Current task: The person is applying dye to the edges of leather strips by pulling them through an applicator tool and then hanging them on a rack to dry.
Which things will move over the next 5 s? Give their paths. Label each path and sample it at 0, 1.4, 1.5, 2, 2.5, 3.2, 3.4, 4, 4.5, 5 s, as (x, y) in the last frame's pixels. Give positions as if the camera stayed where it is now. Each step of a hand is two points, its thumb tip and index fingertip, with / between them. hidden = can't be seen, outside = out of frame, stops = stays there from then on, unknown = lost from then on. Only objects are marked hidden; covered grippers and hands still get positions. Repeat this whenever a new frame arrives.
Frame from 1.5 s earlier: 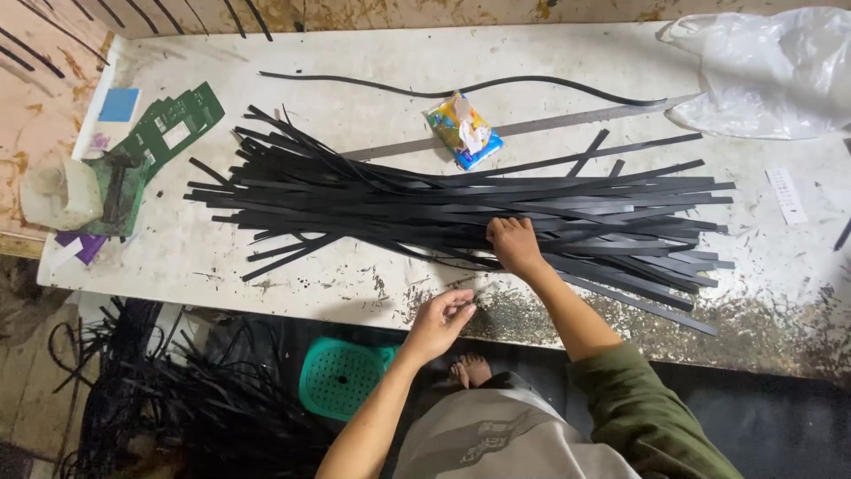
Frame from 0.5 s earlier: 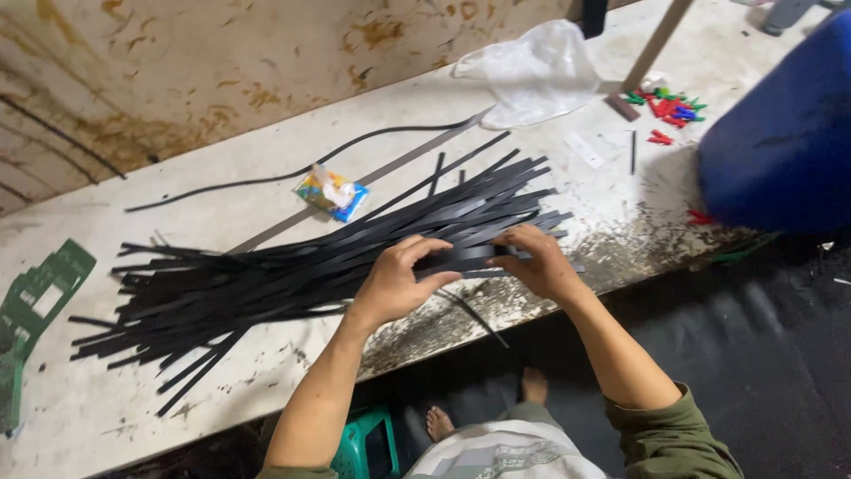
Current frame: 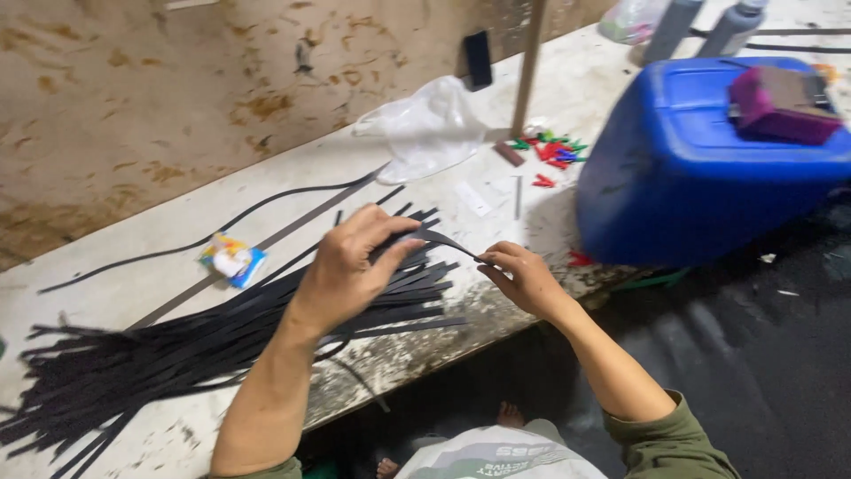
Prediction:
black leather strip: (436, 238) outside outside outside outside (782, 18) (750, 28) (701, 70) (676, 89) (641, 122)
left hand: (416, 240)/(423, 225) outside outside outside outside outside (768, 7)/outside (683, 64)/(680, 65) (657, 95)/(653, 99) (774, 103)/(779, 87)
right hand: (483, 267)/(479, 263) (841, 76)/outside (842, 74)/(850, 62) (833, 75)/(836, 67) (828, 77)/(831, 65) (822, 82)/(818, 63) (813, 81)/(811, 73) (802, 92)/(796, 95) (796, 95)/(794, 100) (784, 105)/(784, 105)

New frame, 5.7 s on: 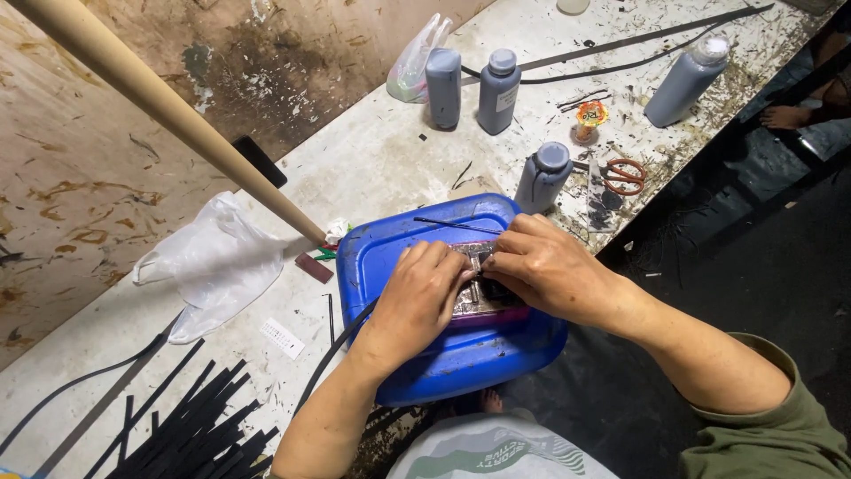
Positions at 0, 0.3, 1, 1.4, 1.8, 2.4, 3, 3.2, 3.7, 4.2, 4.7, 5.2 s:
black leather strip: (339, 342) (485, 273) (495, 270) (503, 270) (507, 269) (517, 269) (531, 266) (530, 266) (498, 269) (507, 268) (526, 267) (539, 265)
left hand: (469, 275)/(466, 272) (478, 278)/(480, 274) stops
right hand: (484, 272)/(496, 272) (500, 268)/(510, 271) (514, 263)/(521, 269) (534, 265)/(538, 269) (555, 266)/(561, 269) (585, 263)/(588, 261) (624, 258)/(620, 260) (624, 263)/(620, 261) (506, 274)/(509, 260) (530, 260)/(540, 259) (585, 260)/(592, 258) (635, 257)/(637, 255)

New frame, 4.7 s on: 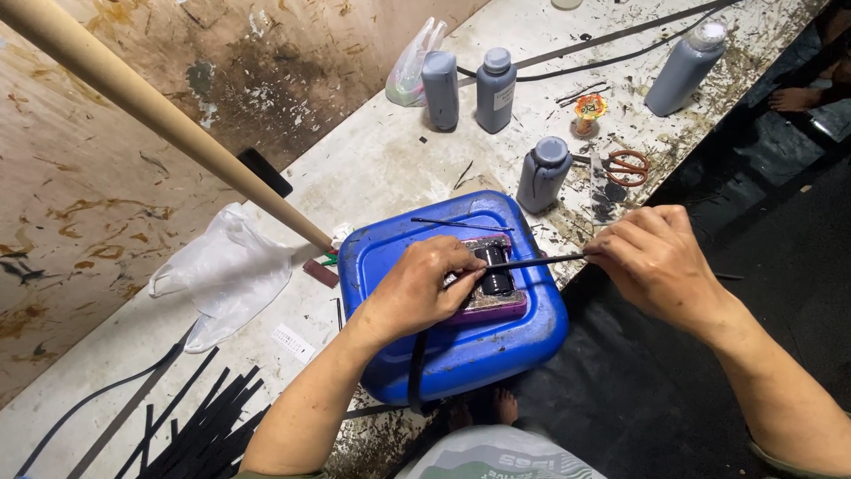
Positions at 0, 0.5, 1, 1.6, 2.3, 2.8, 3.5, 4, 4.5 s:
black leather strip: (525, 262) (539, 260) (552, 260) (547, 270) (494, 264) (484, 270) (484, 274) (508, 270) (532, 268)
left hand: (481, 274)/(480, 270) (479, 273)/(482, 270) (479, 274)/(482, 270) (480, 274)/(485, 272) (478, 274)/(484, 268) (465, 281)/(472, 275) (467, 282)/(474, 279) (470, 284)/(476, 277) (473, 279)/(478, 276)
right hand: (584, 252)/(591, 250) (636, 248)/(638, 246) (669, 251)/(672, 250) (657, 271)/(657, 263) (503, 259)/(507, 257) (497, 264)/(508, 263) (492, 266)/(505, 266) (538, 261)/(542, 262) (593, 261)/(602, 260)

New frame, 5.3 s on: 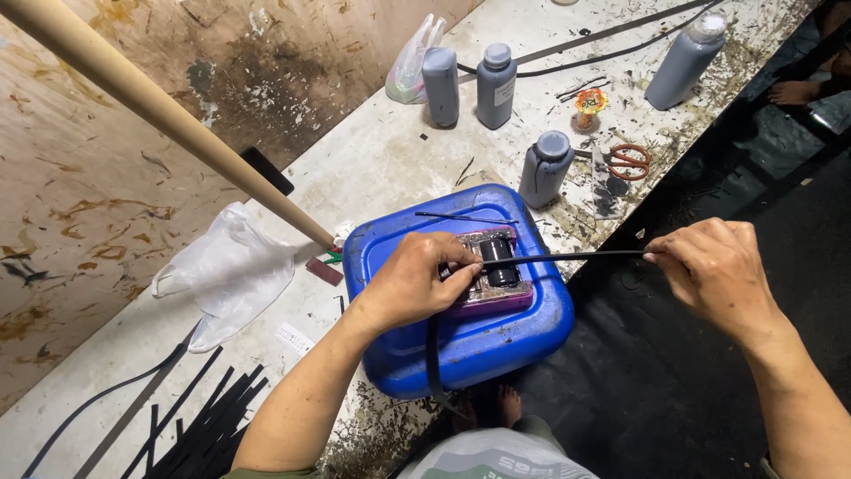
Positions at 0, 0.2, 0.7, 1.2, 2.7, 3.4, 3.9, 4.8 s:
black leather strip: (561, 255) (564, 256) (562, 257) (522, 263) (545, 257) (558, 246) (489, 266) (520, 260)
right hand: (649, 254)/(652, 252) (656, 256)/(659, 253) (654, 266)/(657, 264) (542, 273)/(545, 255) (600, 250)/(606, 247) (635, 267)/(640, 252) (496, 264)/(500, 259) (552, 250)/(557, 251)

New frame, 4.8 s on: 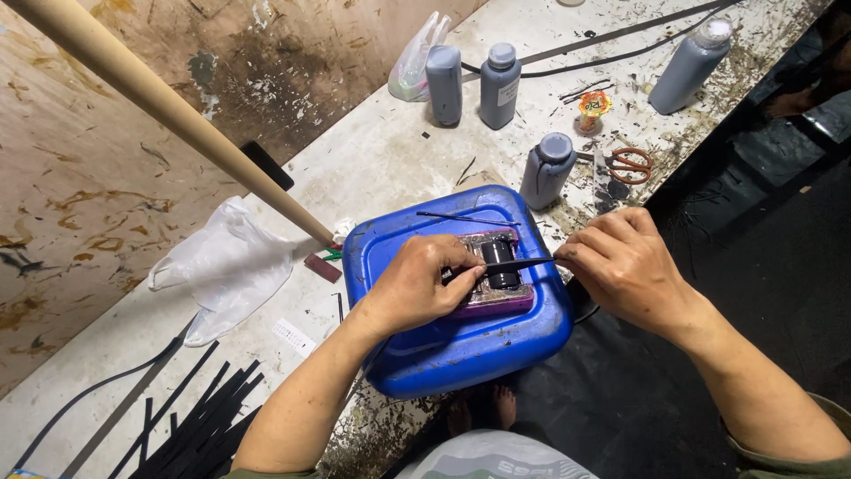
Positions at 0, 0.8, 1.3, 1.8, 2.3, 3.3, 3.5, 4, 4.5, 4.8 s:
black leather strip: (525, 262) (492, 257) (464, 264) (501, 260) (534, 256) (491, 256) (497, 256) (535, 252) (555, 250) (563, 246)
left hand: (479, 274)/(487, 266) (450, 269)/(457, 266) (420, 273)/(428, 271) (458, 273)/(461, 266) (486, 271)/(492, 267) (479, 264)/(484, 260) (482, 262)/(487, 258) (481, 263)/(487, 257) (486, 258)/(487, 261) (485, 257)/(487, 260)
right hand: (557, 253)/(563, 254) (531, 244)/(538, 246) (497, 251)/(508, 253) (535, 251)/(542, 251) (553, 262)/(559, 250) (496, 252)/(511, 253) (505, 251)/(515, 253) (570, 248)/(575, 245) (610, 245)/(614, 244) (623, 255)/(624, 250)

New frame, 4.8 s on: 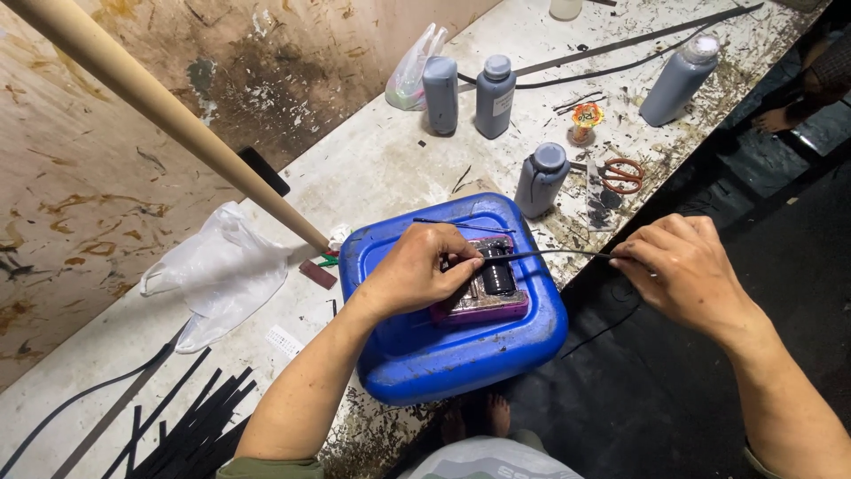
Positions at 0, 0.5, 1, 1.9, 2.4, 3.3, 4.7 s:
black leather strip: (556, 251) (490, 261) (503, 258) (532, 253) (544, 249) (537, 247) (562, 376)
left hand: (480, 262)/(481, 265) (476, 267)/(482, 262) (475, 267)/(481, 260) (480, 270)/(498, 263) (484, 253)/(487, 262) (506, 269)/(512, 261) (573, 406)/(567, 399)
right hand: (614, 261)/(615, 256) (497, 257)/(504, 255) (530, 248)/(536, 257) (576, 240)/(573, 251) (597, 229)/(589, 241) (584, 232)/(588, 243) (604, 417)/(605, 406)

